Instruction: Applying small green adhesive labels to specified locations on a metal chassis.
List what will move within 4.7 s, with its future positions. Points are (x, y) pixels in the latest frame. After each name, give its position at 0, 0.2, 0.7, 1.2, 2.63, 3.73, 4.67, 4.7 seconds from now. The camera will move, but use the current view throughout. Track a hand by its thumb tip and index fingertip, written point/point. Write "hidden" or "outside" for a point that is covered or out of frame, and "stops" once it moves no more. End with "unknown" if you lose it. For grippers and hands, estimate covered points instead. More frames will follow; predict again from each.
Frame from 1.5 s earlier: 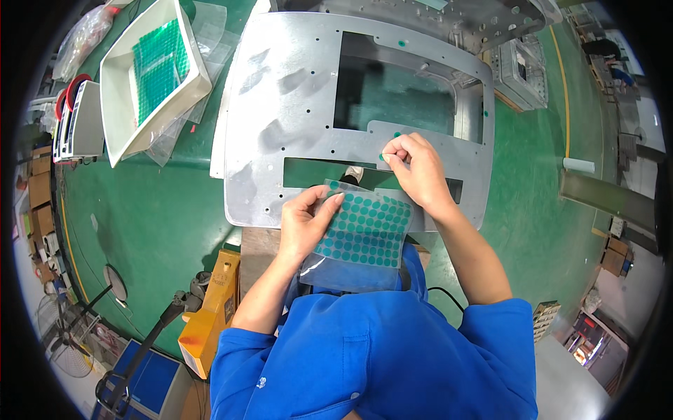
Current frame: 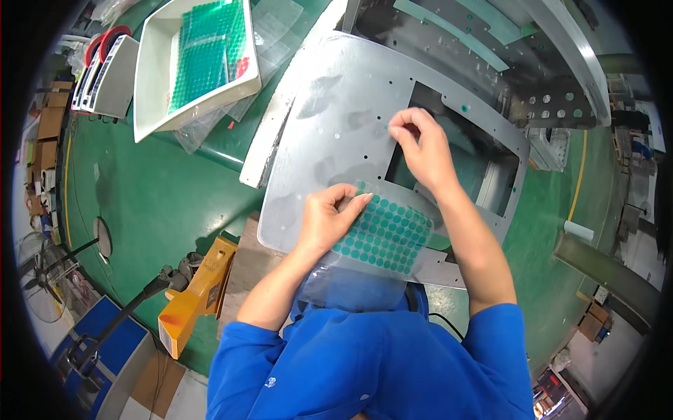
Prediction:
clear sheet of green dot stickers: (383, 233) (383, 231) (383, 232) (383, 230) (387, 321) (384, 305) stops
small round green sticker: (389, 128) (380, 118) (378, 118) (377, 118) (387, 125) stops
left hand: (366, 197)/(358, 201) (365, 199)/(361, 201) (366, 199)/(361, 201) (368, 196)/(361, 199) (397, 287)/(394, 284) (392, 270)/(386, 267) stops
right hand: (395, 130)/(397, 127) (388, 119)/(390, 117) (385, 117)/(387, 118) (382, 121)/(388, 117) (412, 291)/(415, 288) (439, 257)/(439, 256) (433, 255)/(443, 250) (433, 254)/(444, 249)

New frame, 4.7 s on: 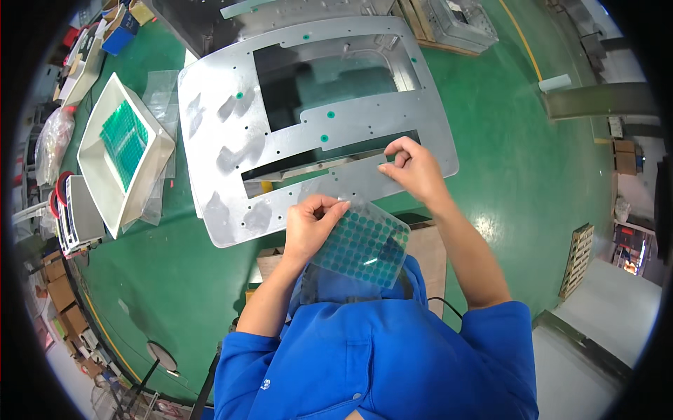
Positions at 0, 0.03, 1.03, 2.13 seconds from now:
clear sheet of green dot stickers: (363, 245) (363, 246) (286, 247) (196, 2)
gray metal chassis panel with rectangular cutouts: (316, 126) (316, 126) (323, 111) (314, 7)
left hand: (344, 206)/(339, 208) (343, 207)/(339, 209) (257, 255)/(251, 251) (143, 3)/(143, 6)
right hand: (384, 170)/(391, 159) (383, 169)/(392, 158) (306, 186)/(327, 177) (420, 33)/(409, 25)

